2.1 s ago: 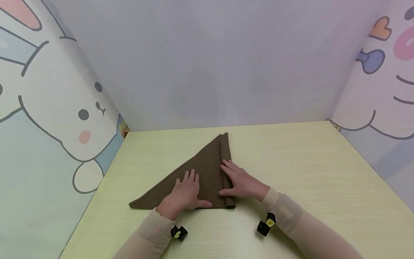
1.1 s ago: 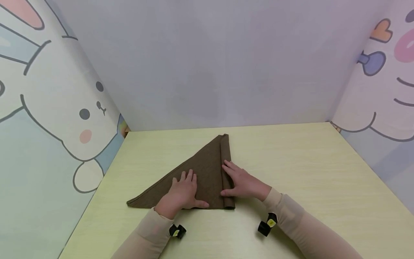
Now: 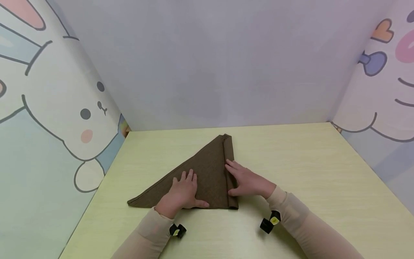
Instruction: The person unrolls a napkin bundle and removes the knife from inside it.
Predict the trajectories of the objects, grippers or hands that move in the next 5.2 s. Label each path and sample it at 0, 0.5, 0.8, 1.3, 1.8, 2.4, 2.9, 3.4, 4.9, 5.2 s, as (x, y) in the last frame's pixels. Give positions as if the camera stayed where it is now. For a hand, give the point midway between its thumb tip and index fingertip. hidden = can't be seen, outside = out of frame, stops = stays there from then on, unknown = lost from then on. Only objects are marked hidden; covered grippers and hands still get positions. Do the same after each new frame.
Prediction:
right hand: (228, 180) (231, 179) (233, 179) (234, 180) (237, 179) (227, 181) (227, 186) (231, 188) unknown

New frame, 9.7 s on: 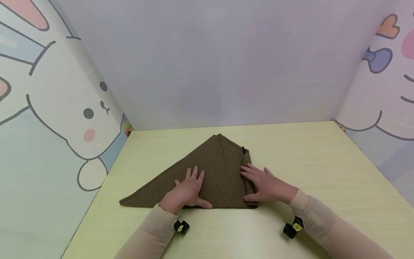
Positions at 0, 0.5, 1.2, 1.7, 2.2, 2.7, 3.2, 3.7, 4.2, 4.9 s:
iridescent table knife: (243, 150) (244, 151) (246, 152) (247, 153) (249, 154) (249, 154) (249, 155) (250, 155) stops

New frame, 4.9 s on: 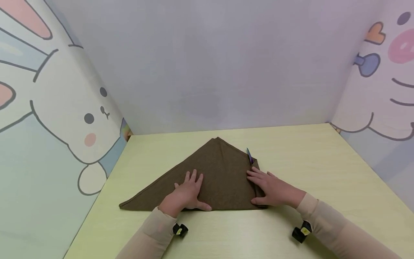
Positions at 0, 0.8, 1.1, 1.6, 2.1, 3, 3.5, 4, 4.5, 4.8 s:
iridescent table knife: (250, 158) (254, 159) (255, 160) (256, 161) (256, 162) (257, 163) (258, 162) (261, 163) (265, 163) (266, 163)
right hand: (251, 191) (255, 190) (256, 190) (258, 190) (262, 189) (251, 190) (258, 191) (261, 190) (264, 189) unknown

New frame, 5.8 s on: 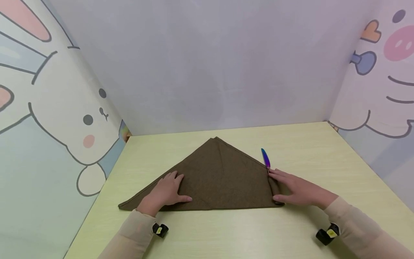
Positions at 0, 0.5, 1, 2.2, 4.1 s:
iridescent table knife: (268, 163) (269, 164) (269, 164) (269, 162) (276, 165)
left hand: (186, 188) (186, 188) (189, 188) (213, 190) unknown

